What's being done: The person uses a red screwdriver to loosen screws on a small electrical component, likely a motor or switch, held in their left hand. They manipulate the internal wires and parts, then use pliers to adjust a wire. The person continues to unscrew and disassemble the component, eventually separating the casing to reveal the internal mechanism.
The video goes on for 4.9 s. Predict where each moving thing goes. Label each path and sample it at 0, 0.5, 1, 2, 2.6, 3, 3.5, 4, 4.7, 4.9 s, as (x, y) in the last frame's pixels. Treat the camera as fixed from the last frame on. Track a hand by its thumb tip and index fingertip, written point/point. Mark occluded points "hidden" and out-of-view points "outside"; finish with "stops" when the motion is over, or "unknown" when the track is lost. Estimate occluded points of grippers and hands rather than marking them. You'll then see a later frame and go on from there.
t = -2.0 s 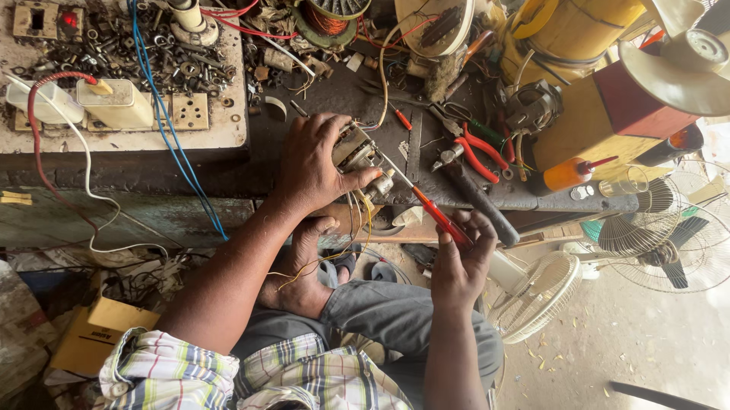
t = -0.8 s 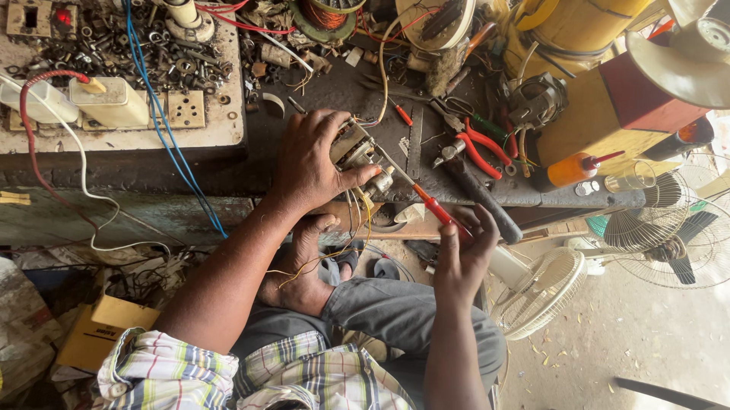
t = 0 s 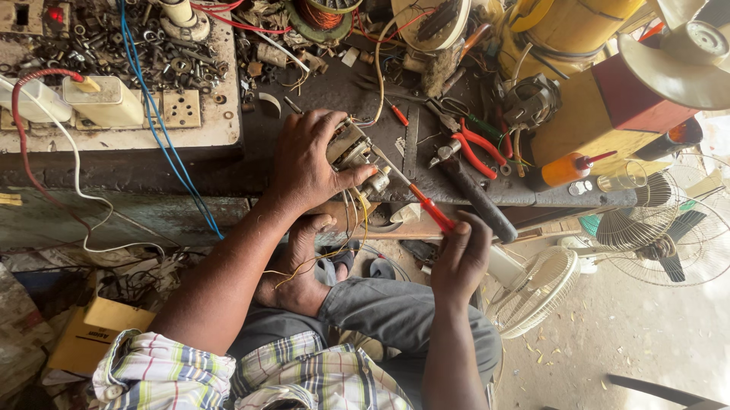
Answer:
large red-handled screwdriver: (417, 192) (417, 192) (418, 197) (434, 196) (423, 198) (444, 165) (410, 125) (384, 133) stops
left hand: (373, 171)/(343, 113) (374, 171)/(344, 113) (374, 171)/(342, 116) (377, 169)/(349, 112) (372, 170)/(346, 113) (374, 170)/(348, 112) (374, 178)/(349, 113) (376, 186)/(351, 112) stops
right hand: (461, 224)/(459, 215) (462, 219)/(457, 210) (448, 231)/(470, 216) (448, 237)/(472, 225) (444, 235)/(450, 226) (449, 202)/(452, 190) (371, 152)/(380, 150) (379, 150)/(383, 147) (376, 157)/(383, 153) (380, 149)/(392, 148)

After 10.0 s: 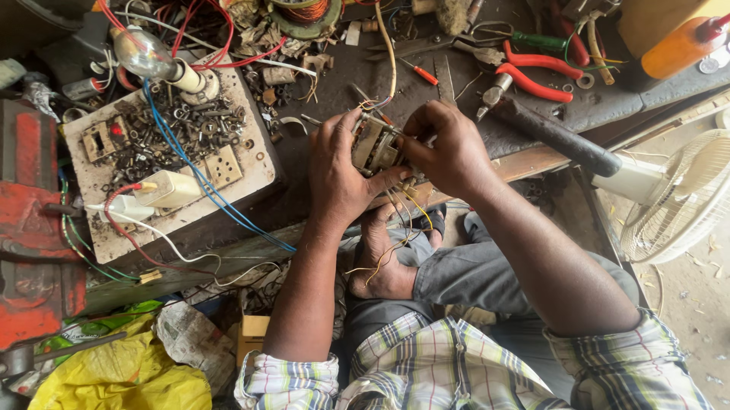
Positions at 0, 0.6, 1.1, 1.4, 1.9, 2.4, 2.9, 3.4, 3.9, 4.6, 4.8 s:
large red-handled screwdriver: (387, 120) (387, 120) (387, 120) (387, 120) (387, 120) (387, 120) (387, 120) (387, 120) (415, 136) (479, 276) (461, 261)
small metal motor with wires: (376, 148) (378, 149) (377, 150) (378, 148) (376, 148) (377, 149) (381, 153) (391, 152) (394, 152) (382, 145) (370, 150)
long thin metal bolt: (387, 128) (390, 132) (389, 131) (391, 130) (389, 130) (394, 132) (455, 95) (440, 81) stops
left hand: (412, 173)/(360, 107) (413, 174)/(358, 107) (412, 174)/(360, 107) (413, 174)/(359, 106) (413, 173)/(359, 105) (413, 174)/(359, 108) (411, 182)/(352, 113) (417, 176)/(362, 109) (375, 194)/(386, 104) (378, 195)/(356, 99) (391, 191)/(341, 107)
right hand: (402, 143)/(416, 135) (401, 142)/(413, 139) (400, 142)/(413, 138) (403, 131)/(414, 136) (402, 133)/(412, 133) (405, 143)/(416, 140) (462, 101)/(471, 92) (434, 170)/(430, 150) (450, 171)/(454, 148) (509, 316)/(501, 296) (491, 296)/(490, 278)

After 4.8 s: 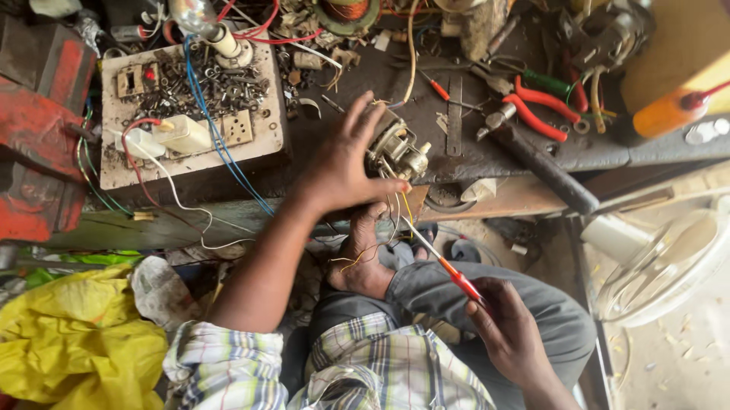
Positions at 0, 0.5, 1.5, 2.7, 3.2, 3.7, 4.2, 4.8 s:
large red-handled screwdriver: (449, 270) (416, 210) (413, 203) (417, 190) (432, 184) (426, 186) (428, 184) (432, 178)
right hand: (469, 309)/(472, 293) (444, 248)/(444, 225) (432, 225)/(433, 210) (442, 220)/(437, 183) (466, 202)/(492, 197) (462, 203)/(464, 204) (476, 203)/(484, 189) (495, 186)/(491, 178)

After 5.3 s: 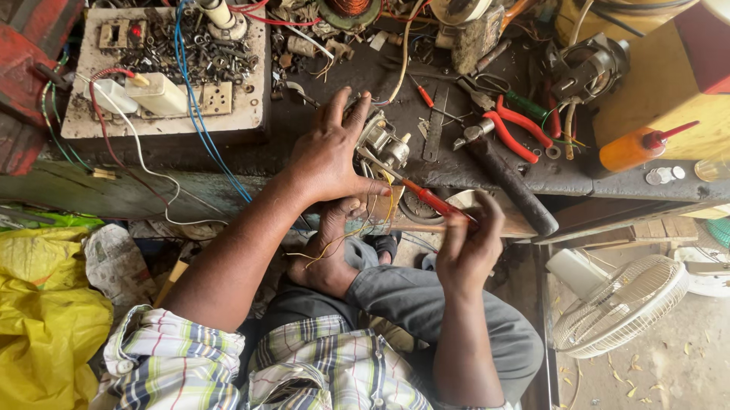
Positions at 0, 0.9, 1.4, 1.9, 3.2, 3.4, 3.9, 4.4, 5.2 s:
large red-handled screwdriver: (413, 187) (415, 190) (414, 189) (417, 196) (420, 194) (418, 197) stops
right hand: (451, 215)/(473, 196) (453, 228)/(472, 215) (464, 223)/(473, 210) (467, 220)/(470, 207) (463, 225)/(474, 214) (455, 232)/(473, 215) (467, 230)/(481, 221) (476, 225)/(474, 217) (466, 231)/(479, 219)

